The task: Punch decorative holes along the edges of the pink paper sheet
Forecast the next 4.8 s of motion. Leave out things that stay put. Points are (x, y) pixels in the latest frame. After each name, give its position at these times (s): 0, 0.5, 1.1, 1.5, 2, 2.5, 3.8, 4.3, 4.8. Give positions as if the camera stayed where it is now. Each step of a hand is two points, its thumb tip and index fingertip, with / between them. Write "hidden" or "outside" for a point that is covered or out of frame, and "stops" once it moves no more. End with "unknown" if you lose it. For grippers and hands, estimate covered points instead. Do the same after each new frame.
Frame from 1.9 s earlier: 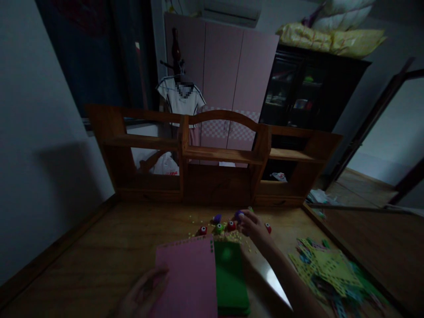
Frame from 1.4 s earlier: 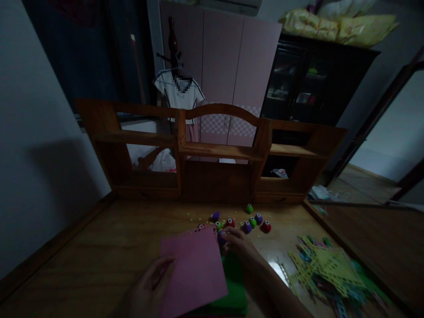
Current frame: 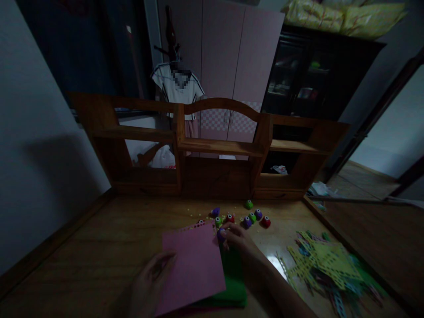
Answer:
purple craft punch: (221, 234) (221, 234) (218, 236) (228, 222) (230, 223) (223, 230) (216, 244) stops
left hand: (173, 260)/(172, 257) (172, 259)/(172, 257) (170, 260)/(169, 256) (164, 261)/(164, 257) (165, 261)/(165, 257) (165, 262)/(164, 257) (175, 262)/(177, 254) stops
right hand: (226, 233)/(223, 235) (225, 234)/(222, 235) (224, 237)/(221, 232) (233, 223)/(229, 224) (235, 221)/(232, 223) (226, 231)/(224, 232) (217, 252)/(216, 253) stops

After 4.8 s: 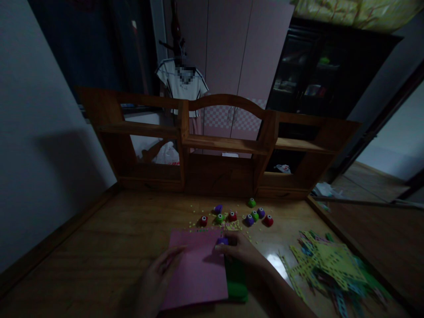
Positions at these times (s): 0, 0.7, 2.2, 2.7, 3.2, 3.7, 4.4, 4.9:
purple craft punch: (222, 242) (222, 241) (221, 240) (234, 290) (234, 290) (259, 266) (256, 222) (256, 225)
right hand: (219, 250)/(217, 247) (219, 247)/(217, 247) (217, 245)/(216, 247) (223, 233)/(219, 237) (253, 281)/(252, 256) (259, 276)/(257, 255) (259, 229)/(255, 218) (244, 205)/(242, 203)

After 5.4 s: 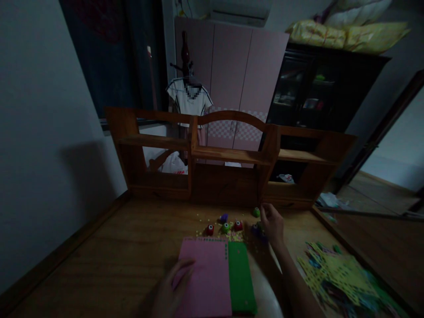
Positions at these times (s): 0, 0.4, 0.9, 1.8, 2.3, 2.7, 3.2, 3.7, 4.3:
pink paper sheet: (205, 275) (205, 275) (205, 275) (207, 277) (224, 206) (219, 204) (228, 214) (230, 217) (231, 218)
purple craft punch: (266, 222) (266, 222) (266, 222) (266, 221) (252, 214) (255, 210) (254, 214) (253, 217) (253, 218)
left hand: (189, 270)/(191, 262) (192, 273)/(194, 265) (193, 274)/(194, 265) (192, 273)/(193, 263) (215, 207)/(213, 202) (211, 207)/(210, 202) (220, 213)/(222, 211) (221, 216)/(223, 213) (221, 217)/(224, 213)
right hand: (262, 209)/(261, 207) (288, 211)/(283, 207) (289, 208)/(287, 208) (268, 222)/(266, 217) (250, 217)/(249, 213) (255, 216)/(255, 208) (257, 214)/(256, 213) (255, 215)/(253, 217) (256, 215)/(255, 217)

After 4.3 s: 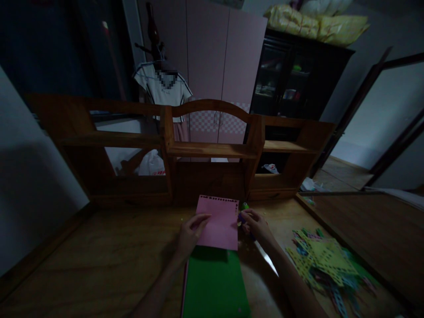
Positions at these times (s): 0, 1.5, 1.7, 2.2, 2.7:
pink paper sheet: (217, 222) (218, 222) (219, 223) (224, 206) (213, 217)
left hand: (207, 221)/(210, 217) (210, 222)/(211, 219) (209, 222)/(212, 219) (199, 217)/(201, 202) unknown
right hand: (245, 214)/(243, 215) (238, 225)/(237, 225) (238, 228)/(237, 227) (242, 217)/(239, 214) (234, 226)/(232, 222)

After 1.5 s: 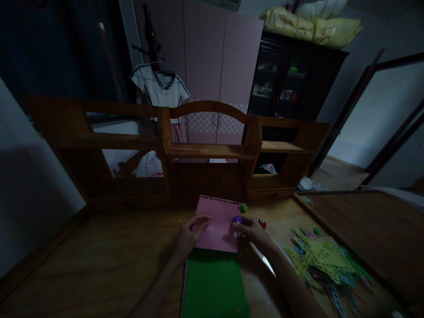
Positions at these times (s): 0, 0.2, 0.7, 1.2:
pink paper sheet: (217, 223) (217, 224) (223, 207) (212, 218)
left hand: (208, 223)/(210, 220) (207, 224)/(210, 221) (197, 218)/(199, 204) unknown
right hand: (236, 226)/(235, 226) (236, 229)/(235, 227) (241, 218)/(238, 215) (232, 226)/(230, 223)

